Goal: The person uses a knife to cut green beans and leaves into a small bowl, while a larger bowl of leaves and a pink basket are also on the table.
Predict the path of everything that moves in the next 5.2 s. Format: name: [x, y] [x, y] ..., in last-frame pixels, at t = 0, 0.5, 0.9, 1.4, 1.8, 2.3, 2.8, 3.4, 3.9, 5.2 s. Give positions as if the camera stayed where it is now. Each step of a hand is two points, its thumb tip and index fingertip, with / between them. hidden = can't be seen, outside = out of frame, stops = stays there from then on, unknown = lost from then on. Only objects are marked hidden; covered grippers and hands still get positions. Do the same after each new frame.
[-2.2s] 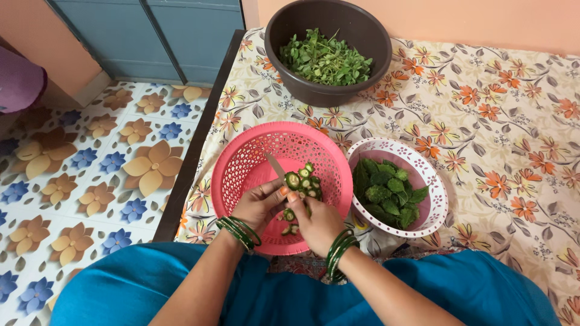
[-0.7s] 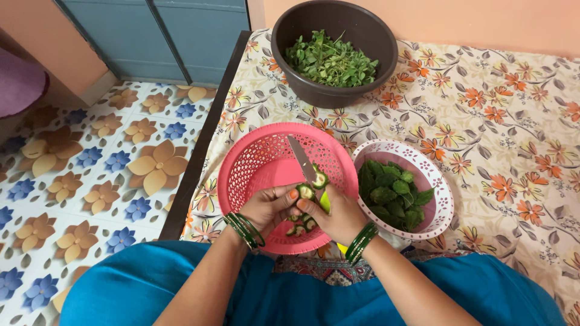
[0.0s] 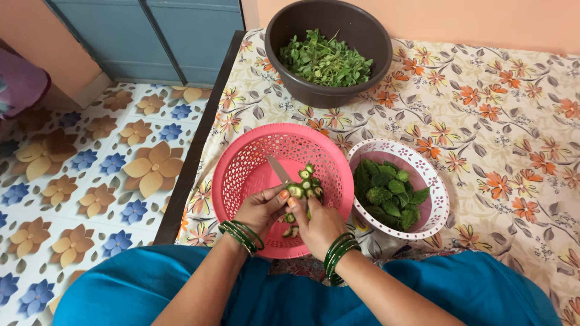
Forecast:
knife with yellow-green handle: [292, 187] [305, 183] [316, 184] [308, 189] [297, 188] [307, 188] [316, 191] [306, 193] [308, 189] [300, 188]
left hand: [284, 194]/[294, 188] [282, 189]/[289, 178] [283, 189]/[295, 180] [287, 192]/[298, 195] [287, 194]/[297, 192] [286, 189]/[288, 177] [286, 191]/[296, 184] [288, 195]/[297, 191] [282, 187]/[286, 176] [288, 192]/[297, 192]
right hand: [292, 201]/[308, 210] [315, 183]/[320, 204] [305, 194]/[317, 190] [291, 207]/[315, 197] [293, 203]/[310, 203] [304, 194]/[320, 202] [300, 202]/[312, 192] [295, 205]/[314, 208] [304, 194]/[312, 209] [294, 198]/[310, 204]

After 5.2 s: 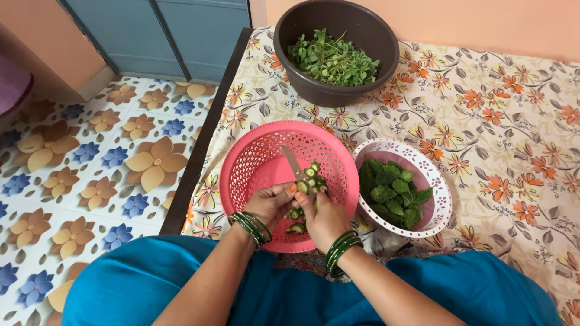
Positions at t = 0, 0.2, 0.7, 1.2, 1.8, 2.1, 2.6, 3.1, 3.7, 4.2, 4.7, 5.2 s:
knife with yellow-green handle: [304, 185] [299, 184] [316, 178] [318, 188] [302, 187] [295, 188] [322, 180] [312, 188] [299, 188] [310, 190] [310, 189] [299, 190]
small green spiny gourd: [301, 188] [300, 187] [286, 179] [300, 188] [299, 191] [297, 188] [293, 180] [300, 189] [299, 189] [295, 184] [299, 189] [296, 194]
left hand: [293, 189]/[301, 189] [291, 187]/[298, 186] [281, 181]/[281, 171] [292, 188]/[301, 186] [293, 191]/[300, 191] [292, 187]/[298, 185] [285, 183]/[292, 177] [292, 192]/[300, 191] [292, 193]/[297, 193] [288, 186]/[293, 182] [293, 193]/[300, 191] [292, 191]/[294, 191]
right hand: [299, 194]/[314, 201] [299, 195]/[312, 209] [318, 182]/[331, 196] [306, 198]/[315, 194] [299, 200]/[314, 206] [299, 197]/[302, 214] [314, 188]/[331, 196] [301, 197]/[311, 197] [302, 199]/[307, 216] [315, 185]/[314, 211] [305, 197]/[315, 203] [305, 197]/[312, 221]

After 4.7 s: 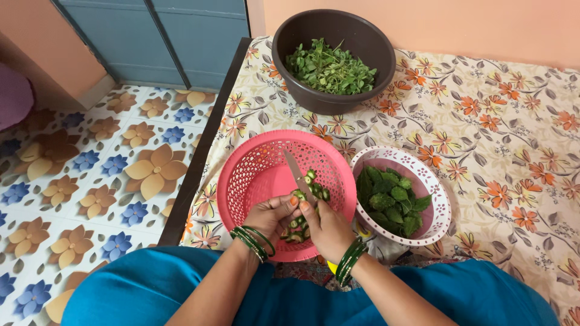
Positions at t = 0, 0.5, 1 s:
knife with yellow-green handle: [309, 197] [297, 198] [310, 199]
right hand: [304, 205]/[314, 211] [304, 205]/[310, 229] [299, 210]/[314, 202]

